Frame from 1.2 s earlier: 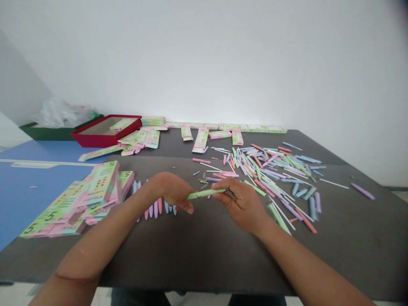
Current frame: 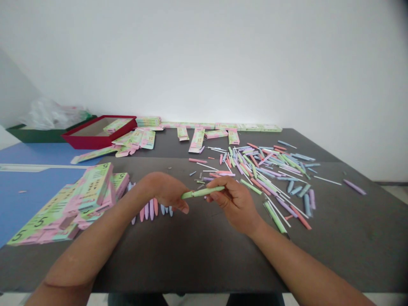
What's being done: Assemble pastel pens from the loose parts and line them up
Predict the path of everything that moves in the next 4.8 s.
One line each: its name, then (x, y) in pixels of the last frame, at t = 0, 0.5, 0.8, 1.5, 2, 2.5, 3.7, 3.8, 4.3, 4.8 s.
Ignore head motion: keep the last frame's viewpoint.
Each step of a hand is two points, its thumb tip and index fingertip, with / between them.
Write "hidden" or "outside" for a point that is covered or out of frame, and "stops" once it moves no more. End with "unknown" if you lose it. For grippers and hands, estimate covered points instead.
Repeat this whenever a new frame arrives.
green tubular pen barrel: (187, 196) (187, 196) (187, 195) (186, 194) (186, 194) (187, 194) (191, 195) (192, 194) (194, 191) (196, 191)
green tapered pen grip section: (209, 190) (211, 190) (214, 188) (232, 182) (240, 178) (240, 179) (228, 191) (228, 191) (225, 184) (224, 184)
left hand: (186, 212)/(185, 207) (185, 214)/(184, 211) (185, 213)/(183, 211) (184, 210)/(183, 209) (183, 210)/(185, 209) (183, 211)/(183, 209) (190, 214)/(182, 213) (190, 213)/(181, 213) (192, 210)/(187, 211) (194, 208)/(195, 203)
right hand: (213, 194)/(210, 189) (211, 195)/(208, 188) (216, 192)/(211, 188) (236, 182)/(230, 179) (247, 176)/(238, 173) (225, 186)/(224, 175) (213, 189)/(216, 196) (213, 191)/(214, 195) (213, 181)/(217, 193) (213, 184)/(217, 195)

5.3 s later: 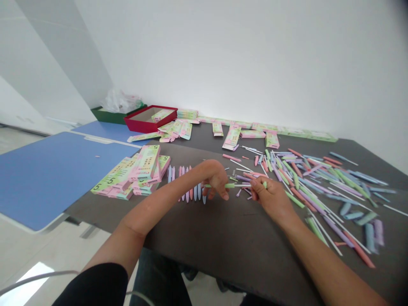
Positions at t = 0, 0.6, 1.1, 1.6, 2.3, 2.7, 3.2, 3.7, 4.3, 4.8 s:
green tubular pen barrel: (229, 185) (228, 185) (227, 186) (225, 181) (222, 179) (222, 179) (222, 180) (223, 181) (223, 185) (223, 187)
green tapered pen grip section: (265, 185) (264, 187) (262, 185) (268, 179) (270, 177) (268, 177) (263, 178) (256, 181) (248, 185) (243, 187)
white ink refill: (242, 185) (241, 184) (241, 186) (241, 182) (237, 179) (238, 179) (237, 180) (234, 182) hidden hidden
left hand: (227, 202)/(225, 199) (226, 200)/(225, 195) (225, 201)/(225, 199) (224, 197)/(225, 191) (222, 194)/(224, 189) (222, 195)/(224, 189) (222, 195)/(224, 189) (222, 196)/(224, 190) (222, 201)/(224, 194) (221, 202)/(223, 195)
right hand: (251, 181)/(254, 196) (250, 184)/(250, 190) (250, 182)/(252, 195) (260, 180)/(257, 174) (275, 168)/(269, 175) (274, 169)/(268, 175) (269, 171)/(263, 176) (257, 180)/(253, 178) (252, 187)/(248, 184) (252, 187)/(249, 191)

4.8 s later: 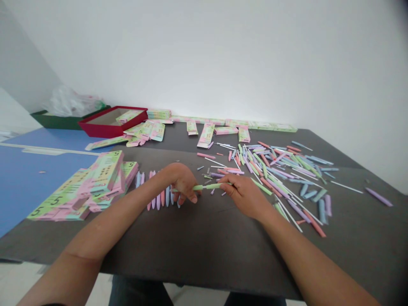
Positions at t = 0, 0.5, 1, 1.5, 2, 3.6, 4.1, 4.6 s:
green tapered pen grip section: (214, 186) (219, 182) (219, 183) (221, 179) (228, 175) (243, 166) (246, 168) (250, 163)
white ink refill: hidden hidden hidden (207, 181) (214, 180) (233, 183) (237, 184) (234, 184)
right hand: (221, 185)/(219, 189) (221, 185)/(219, 184) (221, 186)/(217, 183) (228, 173)/(225, 178) (236, 167)/(232, 170) (242, 165)/(239, 163) (247, 161)/(243, 160) (253, 159)/(250, 158)

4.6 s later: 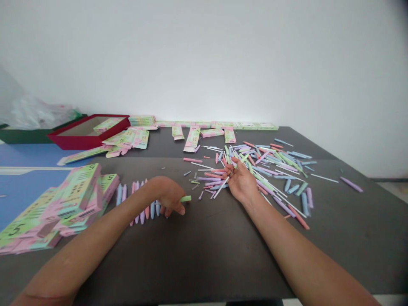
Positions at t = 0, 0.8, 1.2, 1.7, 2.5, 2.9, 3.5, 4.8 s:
green tapered pen grip section: (235, 165) (242, 167) (242, 160) (243, 161) (225, 161) (229, 163) (197, 191) hidden
white ink refill: (221, 187) (223, 186) (224, 186) (222, 189) (224, 189) (222, 188) hidden (211, 202)
left hand: (183, 214)/(169, 221) (185, 218)/(180, 216) (186, 219)/(181, 217) (186, 218)/(184, 213) (184, 220)/(186, 211) (184, 222)/(187, 215) (183, 220)/(177, 222) (183, 215)/(175, 218)
right hand: (237, 160)/(234, 160) (241, 162)/(237, 162) (237, 163)/(237, 164) (240, 161)/(237, 161) (224, 169)/(217, 173) (227, 168)/(220, 171) (201, 198)/(199, 201) (213, 179)/(213, 175)

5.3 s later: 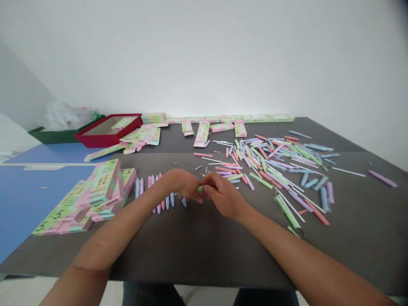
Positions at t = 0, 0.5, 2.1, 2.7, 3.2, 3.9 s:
green tubular pen barrel: (200, 189) (213, 179) (204, 203) (208, 199) (210, 196) (204, 182)
left hand: (201, 203)/(193, 202) (196, 196)/(201, 175) (187, 203)/(196, 205) (198, 208)/(191, 212) (198, 207)/(191, 212) (197, 208)/(202, 205)
right hand: (205, 188)/(203, 187) (223, 174)/(223, 174) (207, 204)/(196, 203) (209, 200)/(200, 197) (212, 195)/(202, 193) (213, 186)/(210, 182)

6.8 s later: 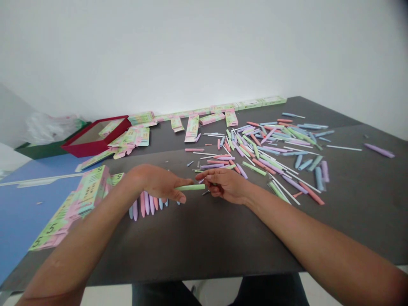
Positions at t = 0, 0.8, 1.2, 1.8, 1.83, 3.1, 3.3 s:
green tubular pen barrel: (191, 188) (194, 196) (194, 199) (195, 203) (195, 203) (196, 210) (196, 211)
left hand: (186, 202)/(192, 188) (186, 210)/(194, 197) (185, 212)/(194, 199) (182, 215)/(193, 204) (182, 215)/(193, 204) (185, 222)/(196, 207) (184, 223)/(196, 206)
right hand: (205, 180)/(199, 180) (208, 168)/(206, 173) (208, 166)/(206, 172) (207, 168)/(205, 173) (206, 169)/(205, 174) (205, 173)/(205, 177) (206, 172)/(205, 178)

